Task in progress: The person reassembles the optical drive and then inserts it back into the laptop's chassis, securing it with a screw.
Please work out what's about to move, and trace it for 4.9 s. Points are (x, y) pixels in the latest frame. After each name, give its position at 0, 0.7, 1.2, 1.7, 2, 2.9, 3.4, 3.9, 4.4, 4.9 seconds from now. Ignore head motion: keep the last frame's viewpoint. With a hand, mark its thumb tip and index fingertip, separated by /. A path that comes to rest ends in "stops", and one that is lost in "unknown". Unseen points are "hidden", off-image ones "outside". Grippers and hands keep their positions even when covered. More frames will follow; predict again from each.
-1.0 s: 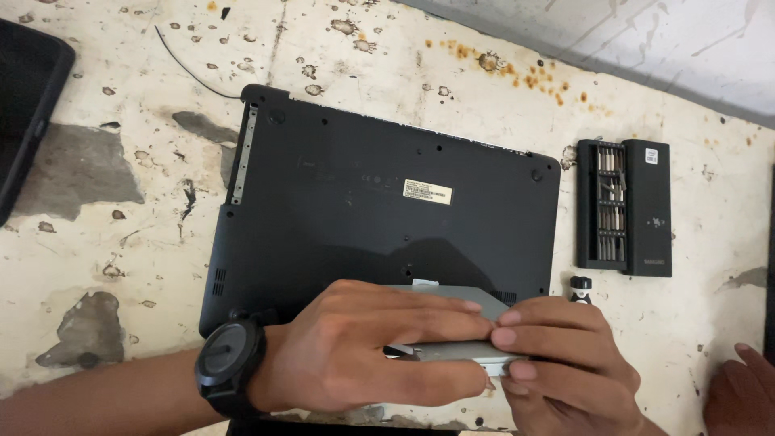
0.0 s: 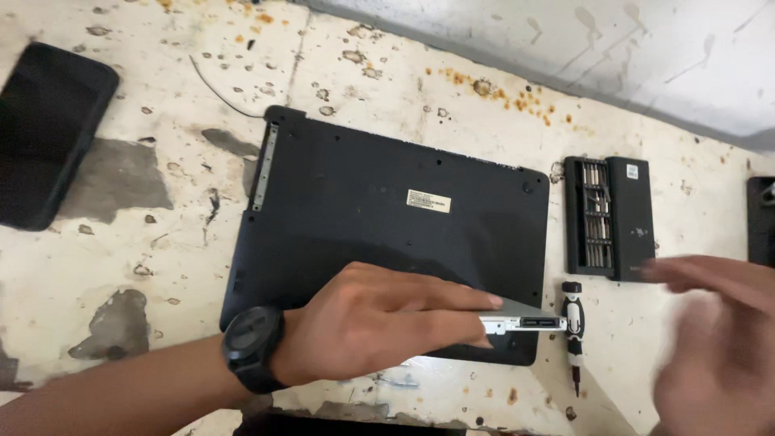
silver optical drive: (490, 320) (486, 328) (488, 322) (490, 317) (489, 318) (500, 310) (497, 307) (497, 306) (495, 305) (491, 300)
black and white screwdriver: (573, 329) (610, 348) (525, 87) (507, 87) (502, 88) (630, 226) (606, 226) (614, 229) (630, 268) (630, 319)
left hand: (463, 334)/(492, 316) (445, 339)/(484, 329) (454, 333)/(484, 334) (459, 333)/(489, 325) (456, 331)/(486, 325) (460, 323)/(497, 306) (460, 323)/(491, 314) (457, 319)/(492, 313) (462, 309)/(490, 311) (457, 324)/(485, 302)
right hand: (656, 333)/(675, 283) (603, 326)/(627, 268) (526, 74)/(580, 74) (509, 72)/(558, 74) (504, 72)/(555, 74) (632, 223)/(700, 185) (625, 233)/(699, 197) (637, 245)/(726, 194) (637, 288)/(616, 340) (657, 339)/(714, 329)

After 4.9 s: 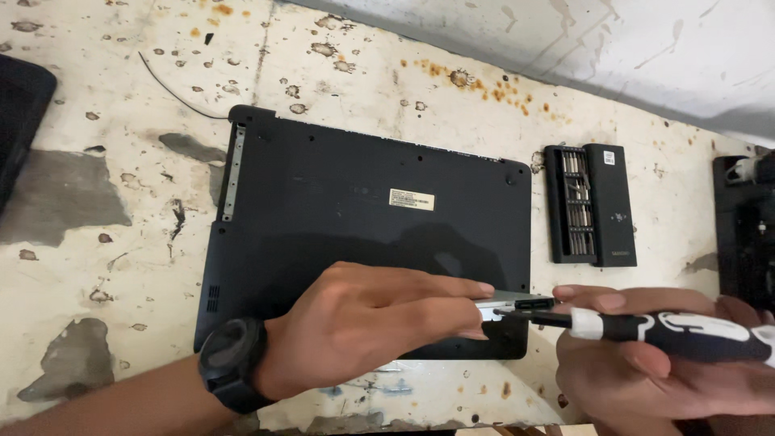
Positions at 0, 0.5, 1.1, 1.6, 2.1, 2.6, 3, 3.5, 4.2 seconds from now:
silver optical drive: (488, 305) (486, 304) (494, 318) (495, 323) (494, 327) (493, 326) (492, 333) (490, 336) (499, 329)
black and white screwdriver: (654, 332) (657, 346) (673, 354) (678, 386) (681, 408) (672, 383) (696, 413) (674, 413) (687, 403)
left hand: (453, 333)/(483, 309) (447, 318)/(479, 290) (462, 323)/(495, 296) (454, 339)/(492, 309) (456, 351)/(490, 327) (455, 342)/(494, 319) (482, 357)/(493, 321) (466, 353)/(489, 319) (463, 347)/(494, 321)
right hand: (659, 333)/(709, 315) (616, 329)/(589, 313) (602, 348)/(582, 294) (602, 413)/(600, 310) outside/(590, 339) (600, 395)/(590, 301) outside/(586, 347) (592, 402)/(545, 331) (622, 392)/(571, 329)

